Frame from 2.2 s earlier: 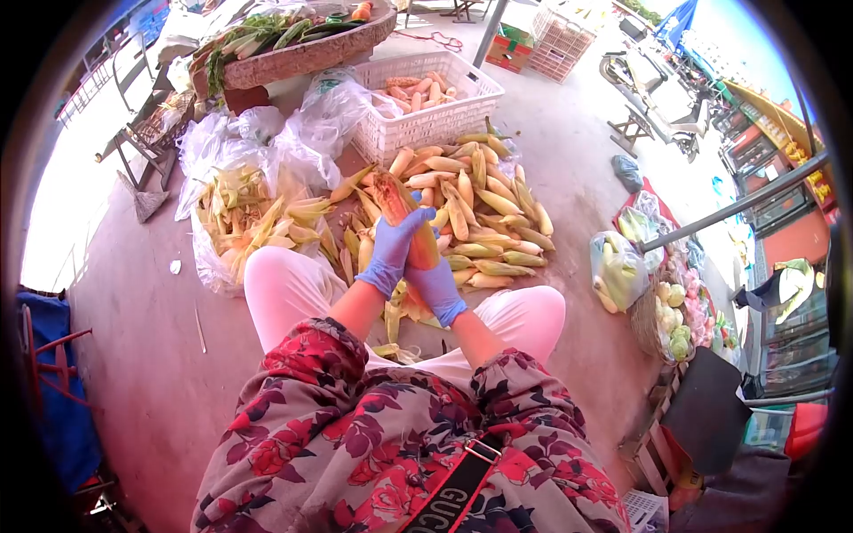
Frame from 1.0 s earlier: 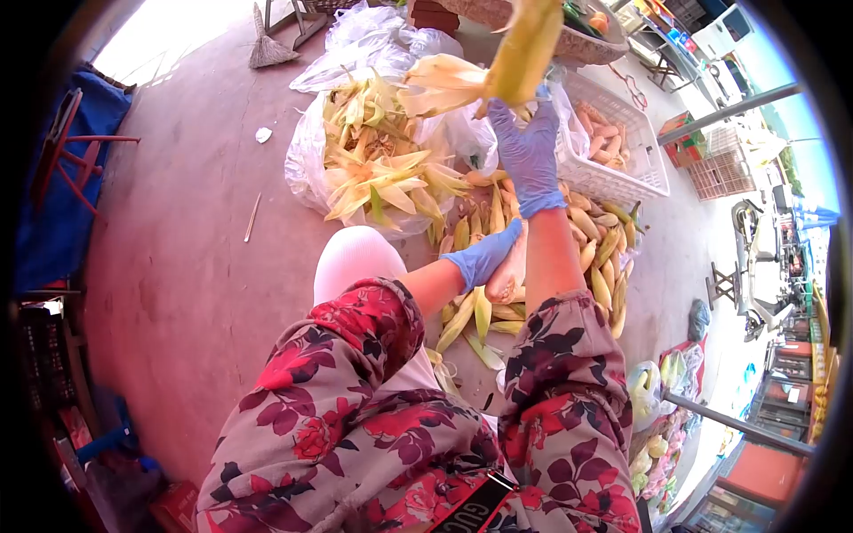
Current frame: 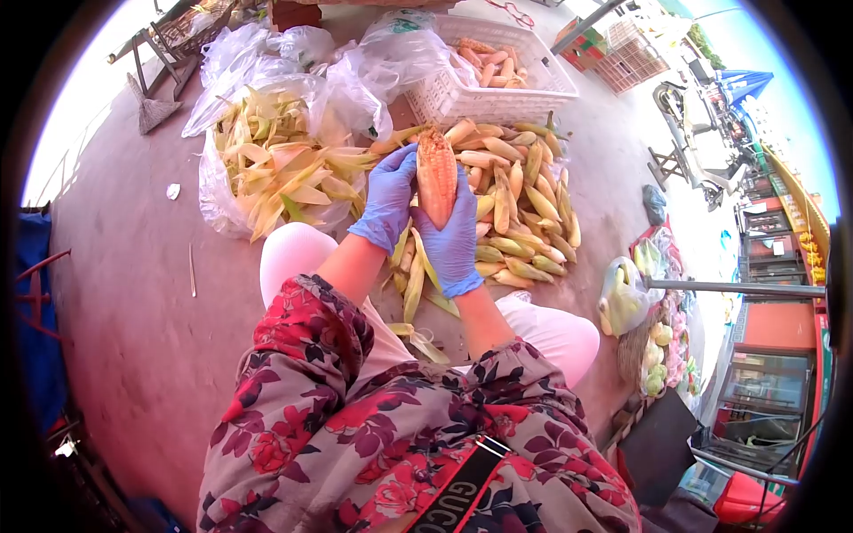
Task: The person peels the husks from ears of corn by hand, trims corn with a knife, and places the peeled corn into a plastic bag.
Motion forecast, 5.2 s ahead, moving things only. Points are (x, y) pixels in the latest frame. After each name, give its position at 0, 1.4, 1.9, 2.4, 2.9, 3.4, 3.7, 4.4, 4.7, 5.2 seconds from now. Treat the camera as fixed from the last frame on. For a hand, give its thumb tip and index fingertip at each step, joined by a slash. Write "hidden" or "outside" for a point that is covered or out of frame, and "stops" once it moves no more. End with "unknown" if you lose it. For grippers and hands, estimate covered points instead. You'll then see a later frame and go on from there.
pale orange ear of corn: (436, 179) (454, 160) (437, 169) (187, 226) outside hidden hidden hidden hidden hidden
left hand: (416, 154)/(422, 143) (473, 162)/(463, 162) (448, 163)/(440, 170) (209, 204)/(208, 218) (170, 530)/(180, 531) unknown
right hand: (413, 210)/(460, 172) (542, 196)/(525, 192) (527, 232)/(516, 235) (641, 154)/(632, 161) (657, 149)/(660, 169) outside/(371, 12) (151, 23)/(159, 33) (113, 54)/(116, 64) (78, 119)/(82, 129) (121, 64)/(115, 76)

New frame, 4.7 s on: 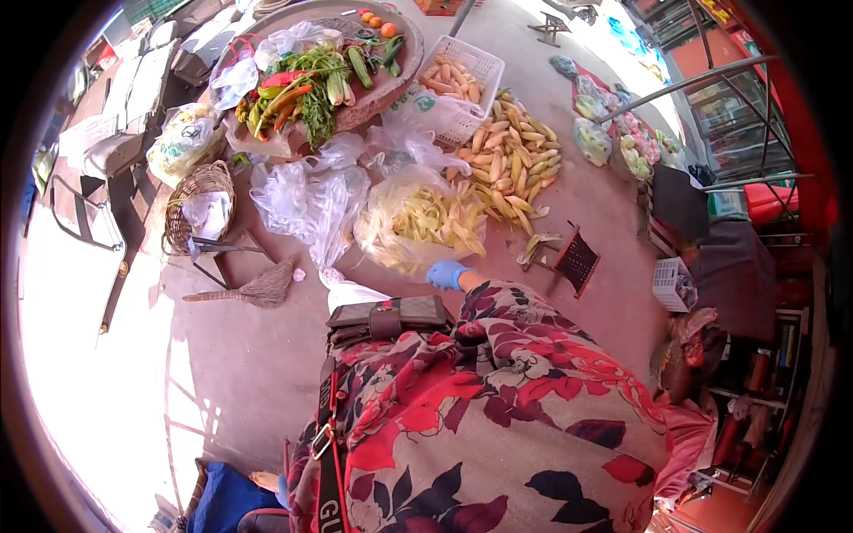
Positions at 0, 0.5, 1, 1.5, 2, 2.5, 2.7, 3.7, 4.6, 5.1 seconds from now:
pale orange ear of corn: (267, 481) (232, 393) (233, 407) (173, 306) (192, 289) (171, 264) (161, 260) (401, 267) (442, 172) (385, 111)
long knife with a wooden handle: hidden hidden hidden hidden (214, 129) (201, 115) (217, 120) (540, 277) (469, 151) (437, 114)
left hand: (306, 435)/(302, 435) (272, 406)/(269, 407) (241, 407)/(238, 411) (170, 295)/(181, 302) (192, 280)/(200, 289) (175, 258)/(180, 263) (164, 255)/(172, 255) (407, 287)/(397, 278) (432, 183)/(425, 173) (381, 122)/(372, 116)
right hand: (431, 282)/(436, 284) (412, 240)/(416, 248) (279, 162)/(280, 170) (210, 138)/(214, 145) (211, 110)/(210, 114) (209, 124)/(210, 130) (225, 143)/(226, 153) (519, 304)/(513, 312) (472, 182)/(472, 194) (441, 139)/(442, 149)

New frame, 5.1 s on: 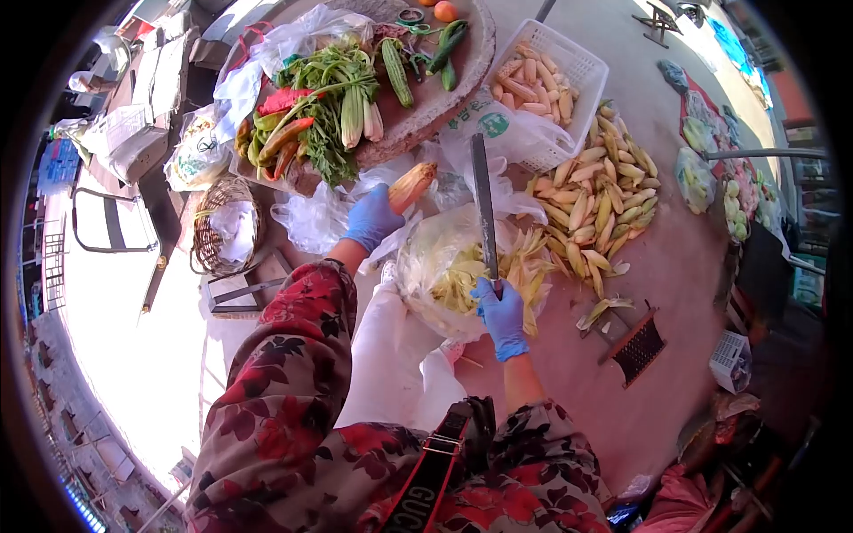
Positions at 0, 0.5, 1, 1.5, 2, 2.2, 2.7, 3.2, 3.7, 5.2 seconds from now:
pale orange ear of corn: (405, 191) (406, 110) (406, 110) (406, 113) (412, 115) (412, 114) (412, 115) (410, 110) (379, 98) (541, 254)
long knife with a wooden handle: (485, 220) (446, 115) (452, 102) (425, 120) (431, 120) (430, 126) (437, 140) (434, 126) (455, 80) (416, 78)
left hand: (397, 214)/(385, 198) (391, 116)/(391, 105) (393, 114)/(392, 108) (393, 121)/(390, 111) (397, 122)/(397, 112) (397, 122)/(397, 112) (399, 121)/(397, 112) (400, 123)/(396, 110) (378, 116)/(372, 109) (546, 278)/(551, 263)
right hand: (480, 280)/(480, 292) (430, 143)/(431, 154) (418, 123)/(419, 135) (415, 141)/(422, 156) (419, 139)/(426, 154) (417, 137)/(418, 153) (422, 163)/(423, 169) (428, 137)/(435, 148) (428, 101)/(435, 113) (530, 277)/(532, 276)

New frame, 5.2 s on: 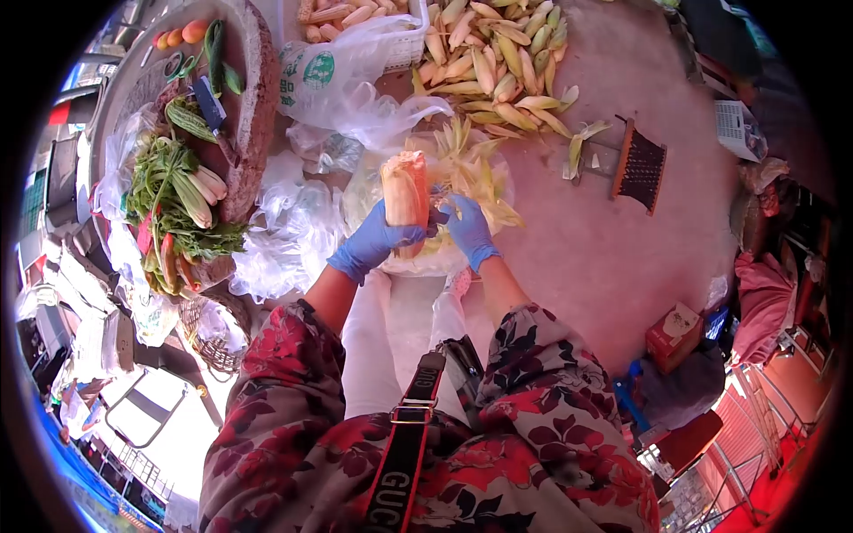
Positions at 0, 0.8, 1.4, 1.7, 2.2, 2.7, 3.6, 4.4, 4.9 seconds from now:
pale orange ear of corn: (407, 200) (432, 214) (271, 318) (326, 512) outside outside outside outside outside
left hand: (426, 233)/(435, 194) (429, 224)/(441, 204) (224, 323)/(237, 290) (292, 524)/(315, 499) outside outside outside outside/(473, 523) outside
right hand: (447, 200)/(452, 194) (450, 219)/(448, 218) outside (435, 442)/(429, 422) outside outside outside outside outside

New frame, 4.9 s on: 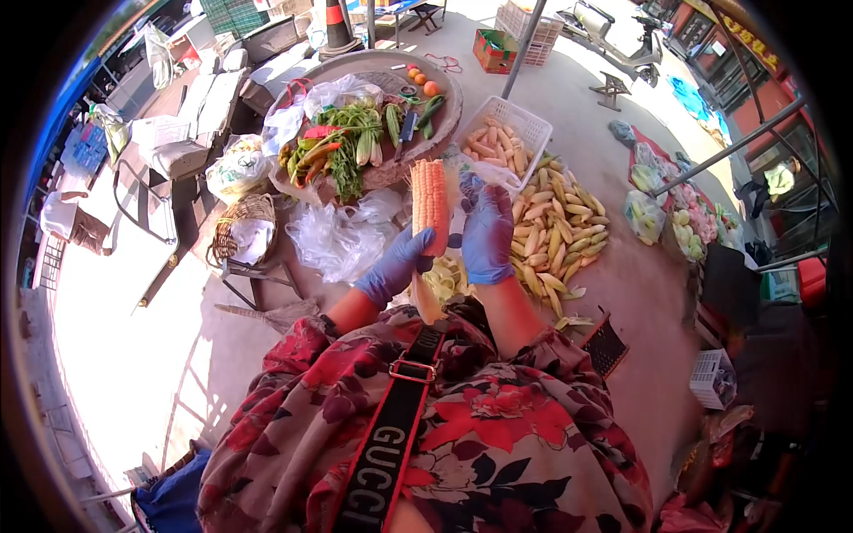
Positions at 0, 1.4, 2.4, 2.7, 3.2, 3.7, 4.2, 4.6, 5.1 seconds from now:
pale orange ear of corn: (429, 208) (434, 226) hidden hidden hidden hidden hidden hidden hidden
thin strip of corn husk: (425, 298) hidden hidden (403, 277) (494, 331) (505, 360) hidden hidden hidden
left hand: (429, 230)/(441, 241) (436, 260)/(422, 240) (398, 255)/(405, 250) (411, 234)/(418, 222) (298, 350)/(305, 348) (370, 360)/(377, 357) (481, 317)/(481, 318) (483, 275)/(473, 277) (522, 235)/(496, 219)
right hand: (489, 188)/(482, 185) (426, 225)/(424, 226) (511, 194)/(502, 193) (418, 297)/(418, 298) (480, 344)/(480, 350) (536, 413)/(535, 419) (601, 431)/(596, 433) (630, 379)/(624, 384) (655, 302)/(653, 306)

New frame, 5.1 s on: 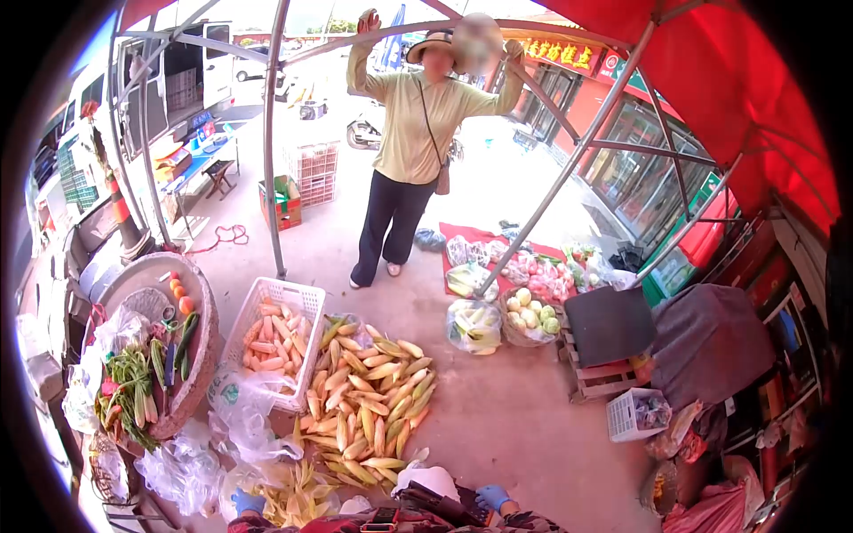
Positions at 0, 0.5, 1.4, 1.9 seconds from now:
left hand: (265, 499)/(237, 488) (342, 525)/(335, 530) (343, 484)/(330, 486) (317, 475)/(305, 473)
right hand: (476, 489)/(474, 493) (448, 399)/(451, 404) (358, 455)/(353, 452) (351, 466)/(346, 467)

